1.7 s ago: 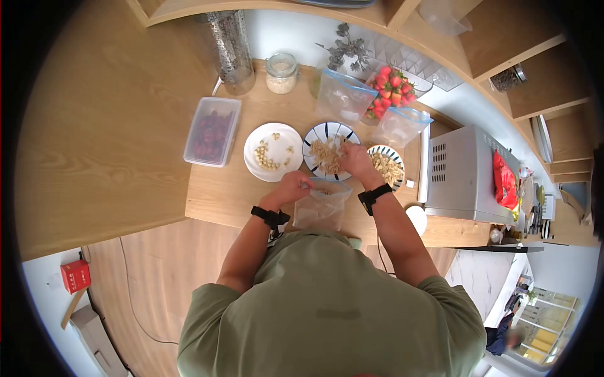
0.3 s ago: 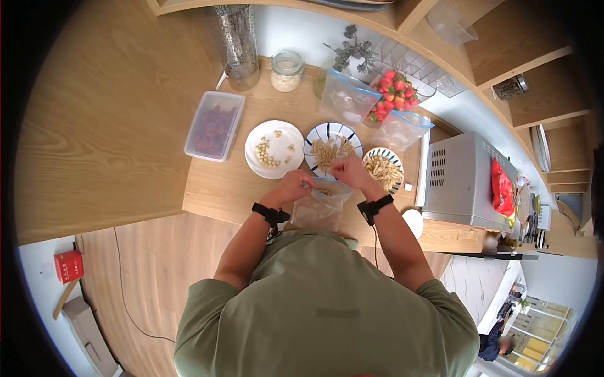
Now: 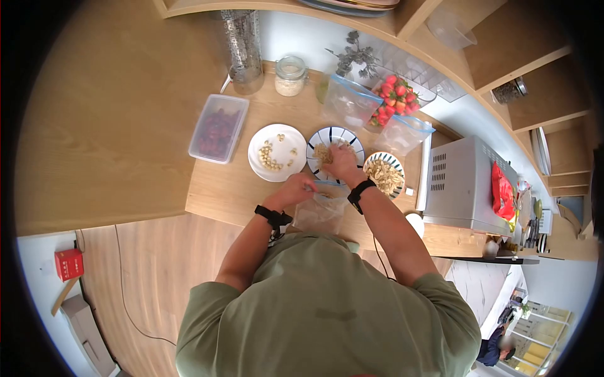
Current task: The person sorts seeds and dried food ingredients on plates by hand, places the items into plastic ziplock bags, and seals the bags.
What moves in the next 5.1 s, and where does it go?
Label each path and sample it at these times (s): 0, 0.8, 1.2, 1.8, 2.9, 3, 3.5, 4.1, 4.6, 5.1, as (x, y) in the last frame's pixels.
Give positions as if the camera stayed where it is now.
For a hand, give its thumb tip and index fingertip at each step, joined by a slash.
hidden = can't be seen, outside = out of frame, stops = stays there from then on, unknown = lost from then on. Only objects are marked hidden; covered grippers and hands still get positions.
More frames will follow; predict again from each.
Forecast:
right hand: (325, 163)/(332, 151) (331, 196)/(331, 195) (335, 172)/(341, 160) (338, 159)/(339, 156) (327, 163)/(326, 150) (331, 160)/(329, 153) (332, 178)/(331, 180) (318, 161)/(315, 147) (332, 157)/(330, 156) (327, 193)/(324, 188)

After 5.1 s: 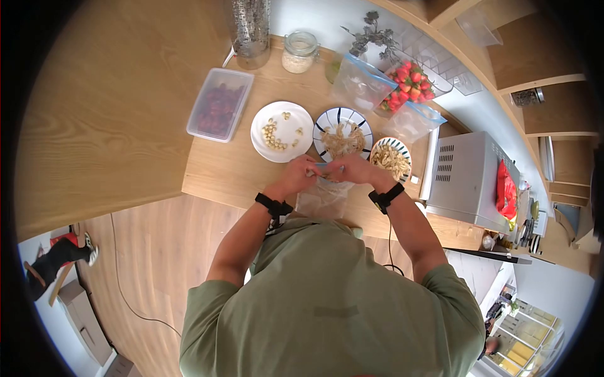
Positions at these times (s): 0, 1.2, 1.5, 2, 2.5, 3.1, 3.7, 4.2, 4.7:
right hand: (335, 177)/(332, 172) (340, 167)/(340, 166) (338, 173)/(338, 165) (337, 144)/(338, 138) (344, 149)/(342, 150) (341, 170)/(341, 162) (330, 139)/(330, 131) (337, 176)/(335, 174) (336, 180)/(336, 177)

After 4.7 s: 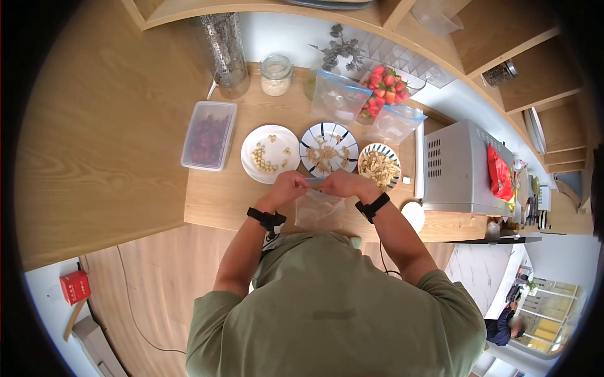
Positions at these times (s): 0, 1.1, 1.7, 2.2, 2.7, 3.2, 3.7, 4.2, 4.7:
right hand: (326, 193)/(326, 190) (332, 152)/(330, 152) (329, 159)/(329, 145) (316, 154)/(318, 151) (325, 177)/(323, 177) (338, 164)/(337, 159) (326, 163)/(329, 155) (333, 157)/(332, 155) (330, 173)/(329, 172)

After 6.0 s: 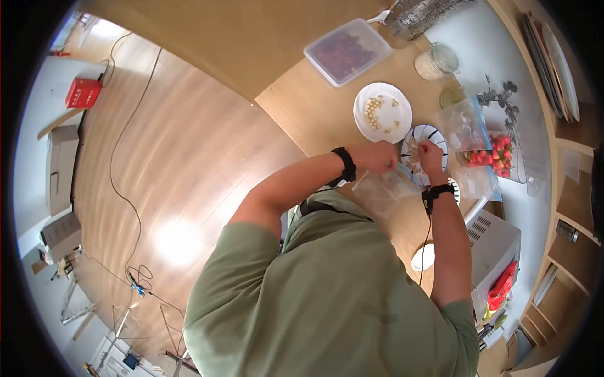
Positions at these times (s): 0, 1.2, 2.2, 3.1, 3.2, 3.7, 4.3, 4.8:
right hand: (419, 147)/(420, 145) (411, 192)/(410, 190) (410, 153)/(417, 142) (423, 158)/(423, 156) (425, 161)/(426, 158) (420, 156)/(422, 154) (416, 154)/(424, 150) (428, 153)/(427, 152)

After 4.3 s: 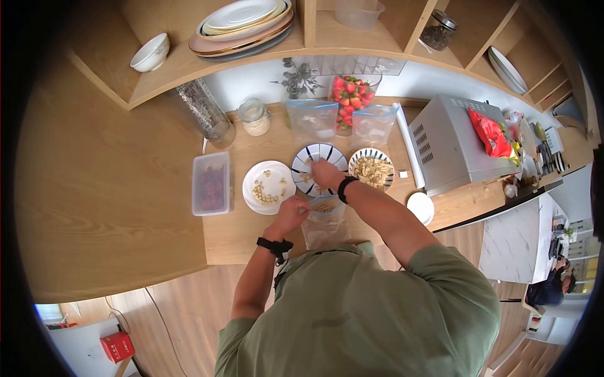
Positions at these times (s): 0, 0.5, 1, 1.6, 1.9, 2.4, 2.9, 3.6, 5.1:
right hand: (315, 177)/(316, 168) (317, 168)/(316, 167) (330, 207)/(331, 206) (320, 181)/(321, 174) (322, 174)/(323, 174) (326, 202)/(323, 200) (327, 177)/(330, 171) (315, 172)/(313, 165) (307, 179)/(302, 163)

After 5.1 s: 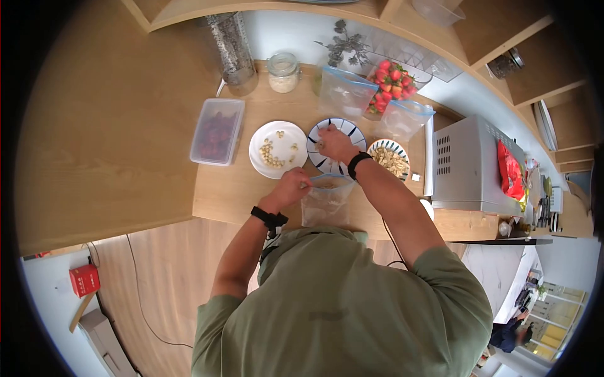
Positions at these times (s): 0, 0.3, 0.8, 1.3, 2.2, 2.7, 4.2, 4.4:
right hand: (322, 152)/(321, 134) (327, 144)/(325, 140) (333, 182)/(330, 179) (333, 155)/(333, 151) (334, 141)/(333, 141) (377, 156)/(377, 152) (334, 180)/(332, 177) (334, 190)/(332, 188)

